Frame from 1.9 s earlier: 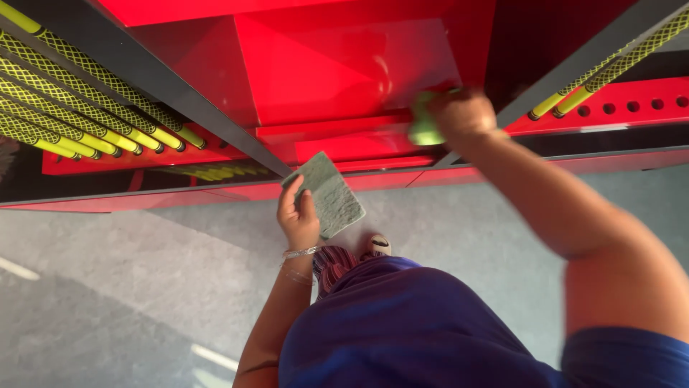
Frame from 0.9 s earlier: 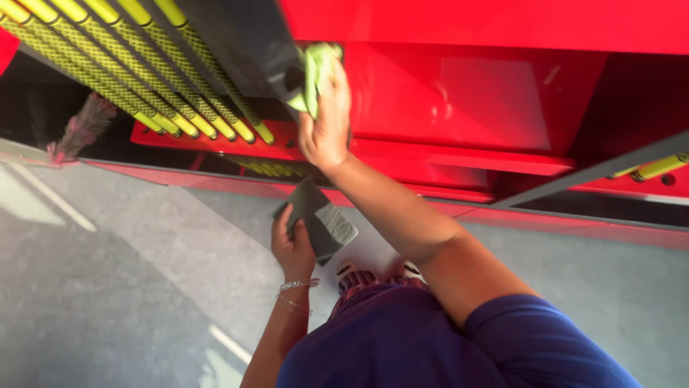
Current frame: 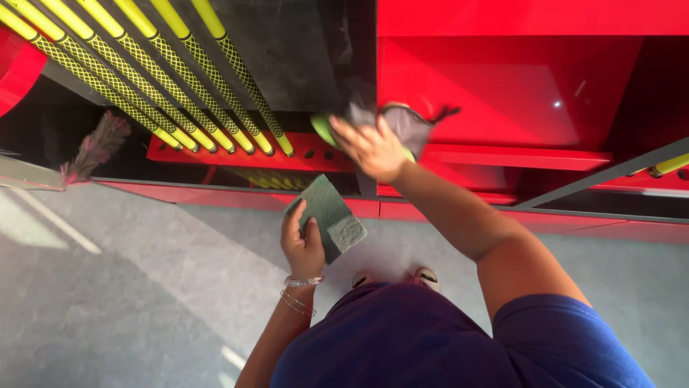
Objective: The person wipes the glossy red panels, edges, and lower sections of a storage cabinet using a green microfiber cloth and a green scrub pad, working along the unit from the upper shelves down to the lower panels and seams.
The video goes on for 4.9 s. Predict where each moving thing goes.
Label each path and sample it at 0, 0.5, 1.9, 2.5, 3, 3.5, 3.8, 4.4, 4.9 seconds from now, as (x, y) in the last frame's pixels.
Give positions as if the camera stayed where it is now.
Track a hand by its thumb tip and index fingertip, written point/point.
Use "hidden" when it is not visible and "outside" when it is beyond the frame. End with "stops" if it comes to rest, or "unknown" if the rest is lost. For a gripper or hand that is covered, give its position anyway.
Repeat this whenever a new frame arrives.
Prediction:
green and gray microfiber cloth: (377, 127) (349, 40) (576, 133) (479, 138) (576, 153) (537, 146) (575, 149) (583, 149) (605, 151)
dark green scrub pad: (328, 218) (333, 206) (405, 203) (406, 196) (428, 189) (440, 158) (435, 144) stops
left hand: (311, 218)/(304, 200) (318, 211)/(308, 190) (389, 202)/(387, 179) (388, 195)/(382, 174) (409, 188)/(407, 166) (423, 150)/(413, 120) (426, 132)/(404, 96) (429, 132)/(424, 99) (428, 131)/(424, 99)
right hand: (350, 150)/(333, 129) (371, 74)/(359, 40) (539, 143)/(552, 137) (454, 161)/(443, 147) (556, 170)/(569, 149) (517, 171)/(514, 149) (568, 162)/(568, 144) (546, 153)/(588, 140) (574, 164)/(584, 140)

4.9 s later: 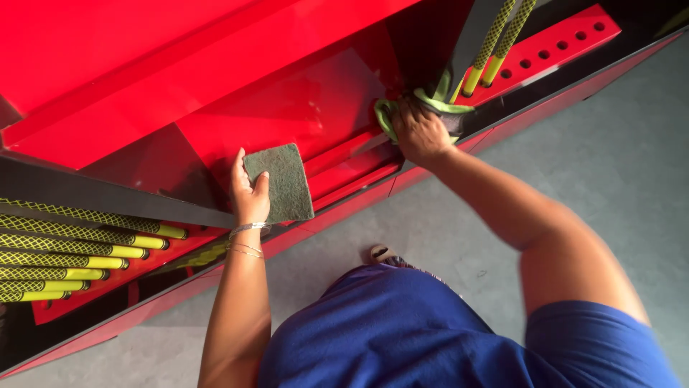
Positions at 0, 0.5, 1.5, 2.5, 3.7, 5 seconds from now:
green and gray microfiber cloth: (415, 110) (417, 111) (422, 113) (402, 129) (411, 83) (418, 98)
dark green scrub pad: (279, 184) (275, 185) (325, 169) (323, 156) (332, 136) (433, 53)
left hand: (266, 174)/(243, 149) (261, 177)/(236, 153) (313, 161)/(293, 137) (307, 146)/(291, 131) (311, 134)/(308, 125) (438, 62)/(441, 42)

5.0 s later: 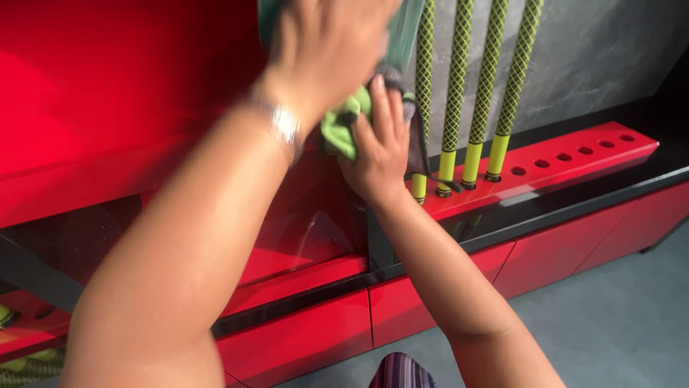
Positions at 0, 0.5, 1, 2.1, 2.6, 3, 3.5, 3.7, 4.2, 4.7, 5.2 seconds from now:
green and gray microfiber cloth: (351, 123) (356, 149) (399, 143) hidden (370, 176) (381, 178) (392, 181) (393, 187) (393, 197) (359, 82) (224, 109)
dark green scrub pad: (361, 27) (339, 58) (366, 34) hidden (331, 166) (343, 172) (355, 178) (358, 184) (364, 195) (320, 74) (187, 121)
left hand: (369, 42)/(374, 12) (367, 92)/(376, 49) (388, 67)/(408, 15) (264, 107)/(240, 68) (261, 101)/(233, 58) (262, 101)/(233, 60) (263, 97)/(233, 62) (265, 98)/(235, 62) (257, 95)/(230, 51) (247, 90)/(238, 52) (97, 142)/(70, 91)
right hand: (346, 140)/(355, 117) (339, 154)/(355, 134) (393, 141)/(405, 121) unknown

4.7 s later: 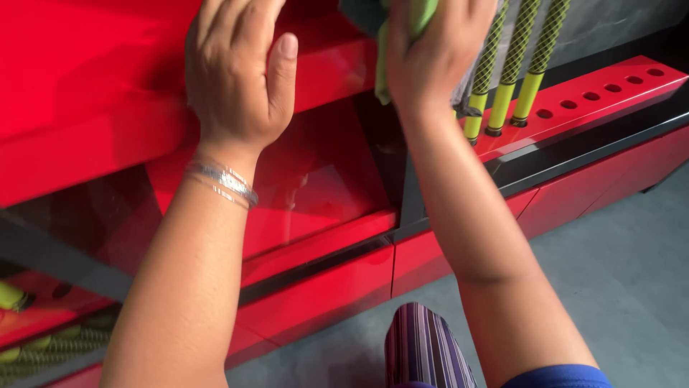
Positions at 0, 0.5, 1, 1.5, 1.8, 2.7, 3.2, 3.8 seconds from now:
green and gray microfiber cloth: (407, 24) (258, 61) (115, 63) (305, 40) (303, 71) outside (319, 99) hidden
dark green scrub pad: (362, 15) (219, 77) (242, 84) (258, 57) (255, 84) outside outside outside
left hand: (293, 33)/outside (133, 99)/(95, 39) (104, 113)/(56, 21) (242, 116)/(198, 42) (210, 109)/(209, 76) outside outside outside
right hand: (401, 11)/outside (261, 87)/(273, 51) (130, 103)/(113, 69) (299, 31)/(306, 1) (309, 49)/(296, 16) outside (329, 125)/(312, 90) unknown

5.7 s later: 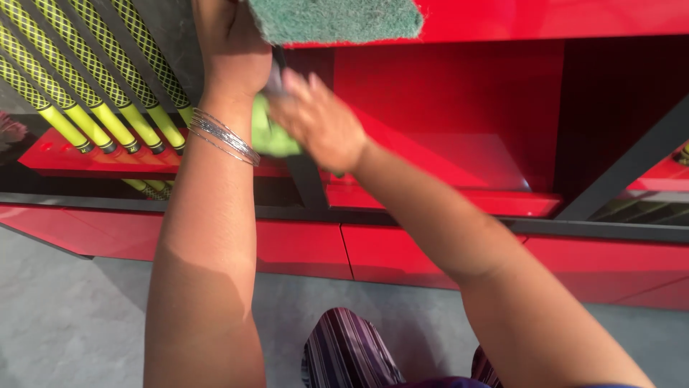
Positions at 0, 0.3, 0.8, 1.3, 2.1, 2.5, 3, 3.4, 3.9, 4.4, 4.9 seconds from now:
green and gray microfiber cloth: (274, 124) (343, 188) (365, 192) (398, 218) (381, 185) (359, 146) (324, 133) (328, 153) (343, 161) stops
dark green scrub pad: (336, 17) (352, 54) (376, 110) (394, 144) (421, 156) (477, 69) (358, 96) (343, 66) (342, 54) (337, 47) (337, 73)
right hand: (295, 132)/(272, 113) (345, 226)/(334, 216) (361, 220)/(342, 206) (392, 236)/(382, 226) (416, 196)/(418, 165) (452, 86)/(466, 68) (351, 131)/(349, 87) (333, 108)/(334, 56) (323, 84)/(335, 30) (330, 57)/(328, 30) (331, 93)/(330, 55)

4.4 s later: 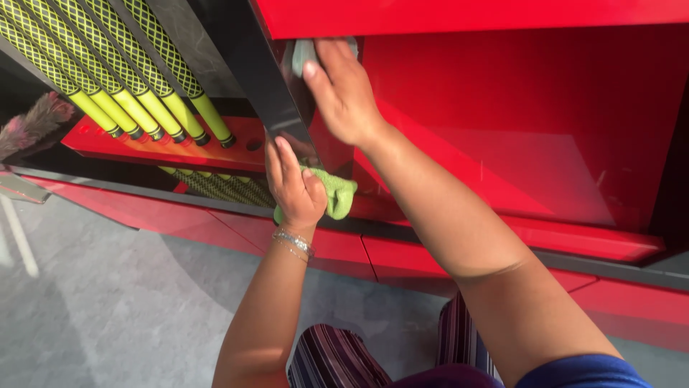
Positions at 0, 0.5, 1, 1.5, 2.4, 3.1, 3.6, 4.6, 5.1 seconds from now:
green and gray microfiber cloth: (327, 194) (326, 190) (284, 212) (296, 196) (337, 200) (347, 200) (321, 204) (349, 195) (347, 187)
dark green scrub pad: (321, 56) (316, 91) (316, 139) (333, 123) (340, 139) (407, 86) (344, 134) (359, 73) (343, 79)
left hand: (306, 169)/(279, 136) (320, 165)/(273, 133) (314, 173)/(267, 143) (331, 163)/(306, 132) (335, 177)/(318, 146) (337, 178)/(336, 152) (341, 193)/(316, 161) (337, 184)/(318, 151) (336, 181)/(316, 149)
right hand: (310, 71)/(311, 34) (309, 115)/(307, 70) (309, 170)/(303, 123) (334, 150)/(327, 112) (345, 173)/(352, 118) (421, 85)/(431, 87) (345, 191)/(337, 147) (359, 36)/(351, 35) (342, 115)/(340, 74)

